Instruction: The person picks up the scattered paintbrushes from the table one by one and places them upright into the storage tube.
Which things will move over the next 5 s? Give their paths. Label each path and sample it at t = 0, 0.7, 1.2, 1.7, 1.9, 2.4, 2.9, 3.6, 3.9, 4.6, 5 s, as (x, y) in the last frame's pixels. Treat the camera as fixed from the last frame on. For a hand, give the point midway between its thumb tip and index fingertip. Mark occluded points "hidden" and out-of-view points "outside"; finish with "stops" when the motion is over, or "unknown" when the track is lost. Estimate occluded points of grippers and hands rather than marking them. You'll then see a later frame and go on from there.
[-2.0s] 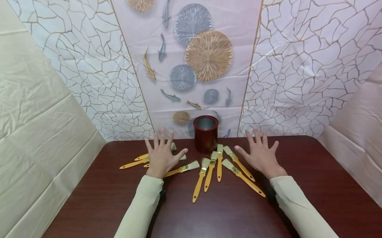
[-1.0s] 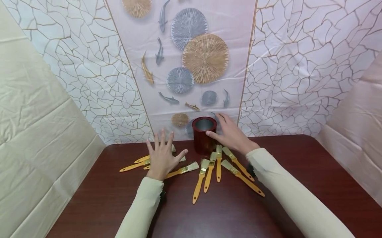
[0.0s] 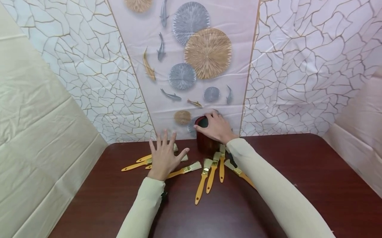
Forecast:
yellow-handled paintbrush: (183, 171) (183, 171) (186, 166) (186, 165) (185, 162) (177, 144) (183, 120) (200, 118) (204, 126) (208, 129) (208, 129)
left hand: (186, 140) (189, 152) (194, 163) (194, 166) (193, 161) (186, 138) (189, 112) (202, 107) (205, 115) (205, 113) (189, 123)
right hand: (203, 120) (207, 120) (207, 124) stops

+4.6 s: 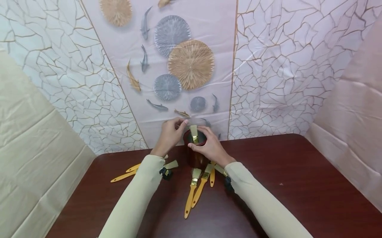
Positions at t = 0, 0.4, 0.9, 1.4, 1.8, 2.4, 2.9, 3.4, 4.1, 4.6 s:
yellow-handled paintbrush: (168, 166) (168, 166) (168, 166) (156, 170) (160, 175) (164, 173) (162, 159) (167, 142) (176, 126) (183, 117)
left hand: (192, 122) (175, 132) (163, 162) (165, 170) (171, 173) (174, 173) (173, 156) (177, 136) (184, 118) (185, 110)

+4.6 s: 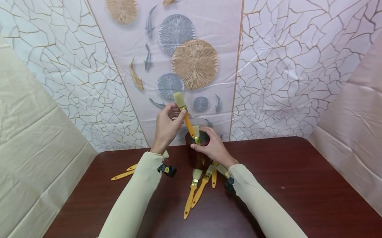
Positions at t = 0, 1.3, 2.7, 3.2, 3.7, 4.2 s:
yellow-handled paintbrush: (186, 117) (195, 137) stops
yellow-handled paintbrush: (129, 173) (129, 173) (129, 173) (134, 171) (136, 173) (145, 176)
left hand: (188, 110) (197, 131) (145, 164) (143, 169) (147, 171) (158, 174)

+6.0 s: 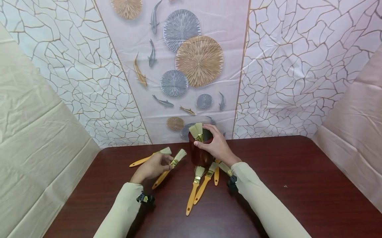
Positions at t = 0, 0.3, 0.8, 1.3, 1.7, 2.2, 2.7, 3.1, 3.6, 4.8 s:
yellow-handled paintbrush: (169, 168) (173, 161) (178, 143) (185, 119) (196, 117) (201, 128) (203, 135) stops
left hand: (177, 164) (178, 157) (186, 140) (191, 112) (199, 109) (205, 117) (207, 127) (205, 122) (175, 128) (160, 155)

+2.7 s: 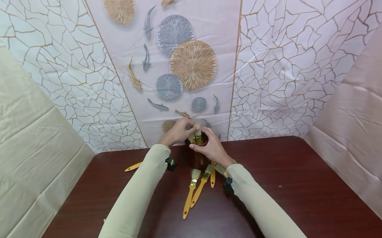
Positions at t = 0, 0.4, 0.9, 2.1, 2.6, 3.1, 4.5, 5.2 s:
wide yellow-handled paintbrush: (136, 165) (136, 165) (136, 165) (148, 160) (157, 166) (159, 168) (162, 123) (172, 113)
left hand: (203, 129) (200, 124) (170, 131) (156, 159) (164, 165) (169, 167) (167, 119) (177, 107)

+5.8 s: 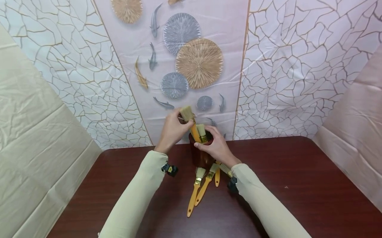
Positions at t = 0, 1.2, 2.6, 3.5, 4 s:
wide yellow-handled paintbrush: (193, 127) (198, 134) stops
left hand: (194, 118) (201, 133) (210, 135) stops
right hand: (202, 135) (202, 135) (207, 129) (235, 154) (234, 160)

